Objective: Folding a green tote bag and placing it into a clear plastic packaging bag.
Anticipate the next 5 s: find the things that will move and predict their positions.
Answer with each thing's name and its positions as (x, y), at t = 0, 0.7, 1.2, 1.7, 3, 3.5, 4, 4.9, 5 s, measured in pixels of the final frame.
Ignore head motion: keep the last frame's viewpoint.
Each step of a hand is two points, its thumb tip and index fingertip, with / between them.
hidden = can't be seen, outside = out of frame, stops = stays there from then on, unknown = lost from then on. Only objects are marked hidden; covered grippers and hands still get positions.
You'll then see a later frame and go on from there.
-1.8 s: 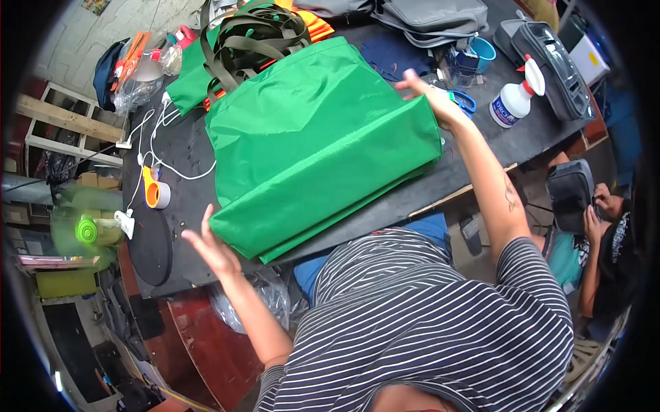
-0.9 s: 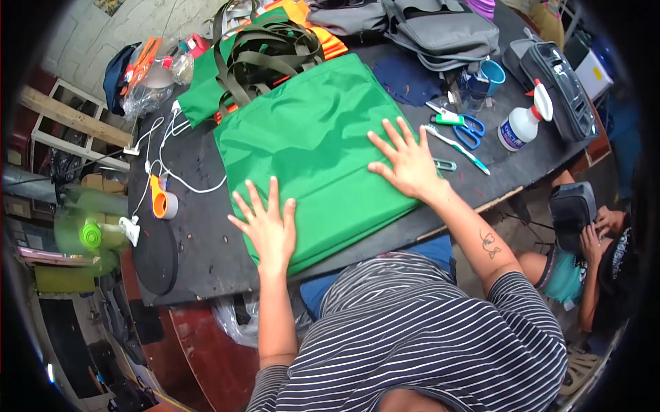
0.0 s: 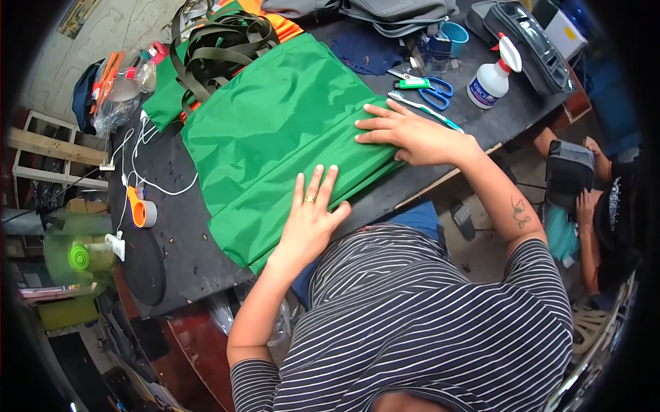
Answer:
stack of green tote bags with olive handles: (294, 146) (289, 139) (285, 137) (284, 139) (280, 136) (282, 132) stops
left hand: (336, 214)/(341, 207) (331, 207)/(309, 191) (312, 189)/(307, 181) (325, 194)/(315, 185) (300, 167)/(301, 169) (322, 177)/(303, 158) (287, 151)/(288, 148) (278, 153)/(270, 153) (273, 147)/(263, 146)
right hand: (403, 155)/(361, 138) (383, 121)/(360, 106) (388, 125)/(383, 105) (381, 152)/(384, 145) (380, 133)/(380, 129) (382, 146)/(386, 144) (390, 173)/(385, 160) (371, 193)/(367, 183) (370, 182)/(373, 176)

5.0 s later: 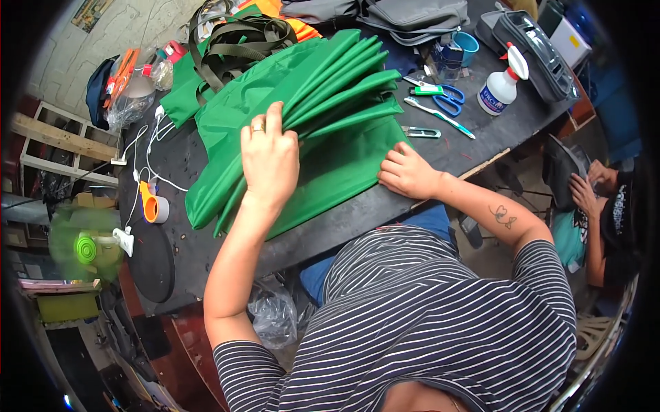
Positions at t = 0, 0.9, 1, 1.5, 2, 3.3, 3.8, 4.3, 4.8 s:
left hand: (294, 145)/(285, 143) (307, 172)/(299, 173) (301, 164)/(292, 163) (296, 153)/(282, 154) (296, 151)/(282, 154) (316, 154)/(298, 163) (328, 170)/(306, 177) (337, 182)/(315, 189) (360, 236)/(346, 210)
right hand: (385, 183)/(388, 177) (399, 194)/(392, 179) (400, 195)/(395, 179) (399, 148)/(405, 133) (409, 162)/(386, 151) (397, 142)/(396, 132) (404, 149)/(401, 138) (407, 155)/(397, 119) (411, 173)/(405, 149)

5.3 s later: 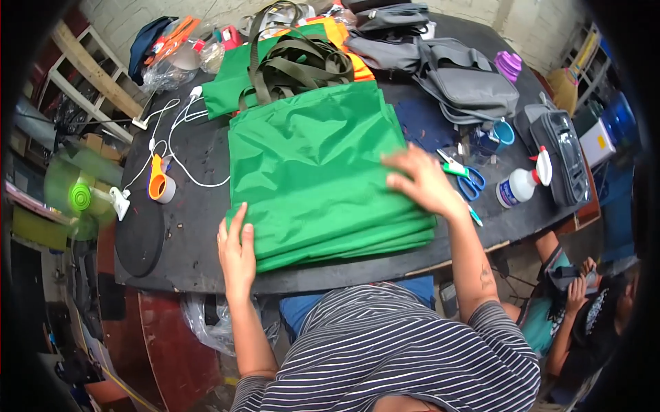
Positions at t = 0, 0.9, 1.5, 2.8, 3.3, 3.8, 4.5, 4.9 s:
stack of green tote bags with olive handles: (322, 177) (326, 180) (338, 185) (302, 195) (304, 194) (302, 184) (290, 193) (294, 192)
left hand: (249, 225)/(244, 207) (243, 152)/(243, 163) (264, 156)/(245, 167) (247, 237)/(205, 237) (284, 184)/(267, 161) (281, 200)/(269, 178) (243, 234)/(225, 244) (247, 200)/(213, 215)
right hand: (393, 184)/(391, 158) (392, 130)/(392, 146) (402, 140)/(391, 149) (329, 236)/(318, 210) (338, 236)/(337, 192) (341, 253)/(342, 211) (325, 274)/(300, 233) (332, 265)/(313, 228)

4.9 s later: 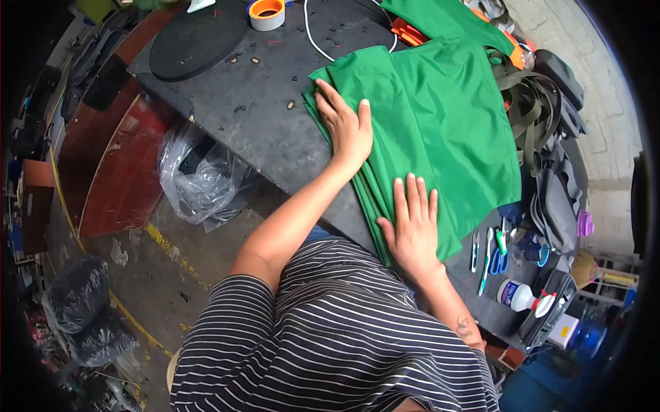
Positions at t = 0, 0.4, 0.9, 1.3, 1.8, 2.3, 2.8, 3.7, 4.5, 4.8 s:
stack of green tote bags with olive handles: (418, 144) (421, 141) (425, 143) (429, 144) (422, 141) (378, 137) (375, 137) (383, 137) (349, 136) (352, 138)
gray zippered pouch: (554, 123) (554, 123) (554, 123) (554, 123) (554, 123) (554, 123) (554, 123) (554, 123) (571, 100) (625, 125)
left hand: (366, 104)/(317, 83) (327, 114)/(294, 102) (329, 95)/(299, 80) (353, 164)/(352, 166) (346, 154)/(328, 126) (276, 129)/(264, 108) (269, 133)/(260, 111) (268, 134)/(259, 111) (254, 139)/(248, 115) (257, 139)/(251, 117)
right hand: (379, 227)/(400, 185) (393, 234)/(392, 187) (373, 251)/(390, 196) (463, 188)/(473, 179) (499, 113)/(497, 110) (495, 148)/(497, 148) (468, 148)/(468, 146) (517, 112)/(518, 108) (591, 109)/(591, 99) unknown

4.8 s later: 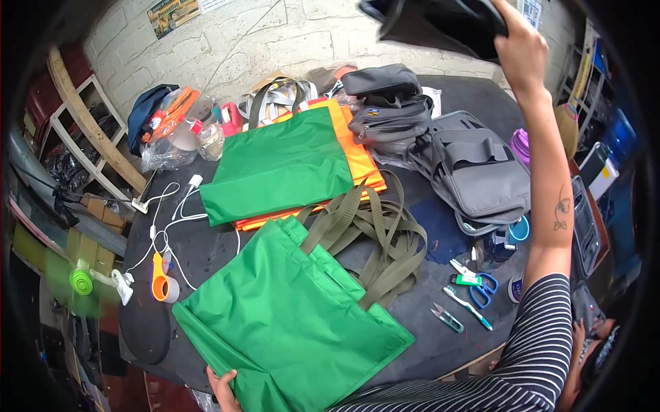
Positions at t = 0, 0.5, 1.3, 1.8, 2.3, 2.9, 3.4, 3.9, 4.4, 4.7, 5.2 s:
stack of green tote bags with olive handles: (291, 319) (286, 316) (282, 317) (280, 318) (287, 312) (283, 319) (284, 314) (287, 319) (287, 320) (287, 334) (282, 348)
gray zippered pouch: (438, 23) (467, 122) stops
clear plastic bag of small dark parts: (390, 156) (390, 156) (386, 157) (384, 156) (392, 158) (400, 165) (398, 166) (409, 161) (407, 178) stops
left hand: (231, 374)/(217, 360) (233, 373)/(212, 360) (234, 380)/(210, 369) (231, 380)/(212, 369) (234, 372)/(212, 362) (229, 370)/(214, 358) (229, 367)/(216, 356) (231, 365)/(217, 354) (227, 361)/(216, 352) (238, 367)/(211, 350) (303, 332)/(304, 306)
right hand: (507, 35)/outside (426, 138)/(422, 125) (385, 144)/(389, 135) (384, 144)/(388, 134) (399, 148)/(399, 138) (398, 188)/(396, 187) (407, 168)/(407, 166) (416, 182)/(414, 179) (415, 224)/(409, 229) (405, 215)/(387, 218) (317, 339)/(312, 316)

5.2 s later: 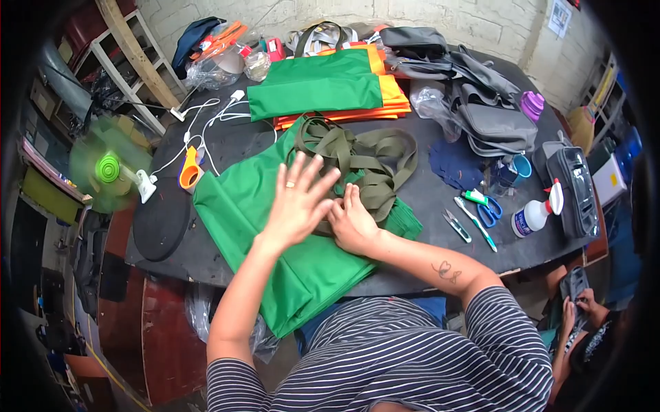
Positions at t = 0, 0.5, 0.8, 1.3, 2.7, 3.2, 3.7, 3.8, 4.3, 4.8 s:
stack of green tote bags with olive handles: (304, 227) (301, 227) (299, 227) (295, 227) (296, 229) (294, 233) (301, 235) (299, 223) (314, 216) (312, 209)
left hand: (330, 203)/(336, 173) (326, 218)/(332, 197) (331, 219)/(327, 192) (333, 225)/(332, 196) (326, 217)/(328, 196) (208, 248)/(204, 250) (260, 263)/(269, 261) (275, 256)/(280, 255) (301, 235)/(318, 227) (306, 221)/(320, 215)
right hand: (337, 228)/(336, 203) (398, 144)/(392, 154) (347, 156)/(347, 154) (351, 156)/(355, 155) (373, 126)/(381, 124) (339, 179)/(346, 182) (338, 160)/(338, 138) (331, 152)/(325, 131) (293, 237)/(307, 182) (323, 258)/(309, 209)

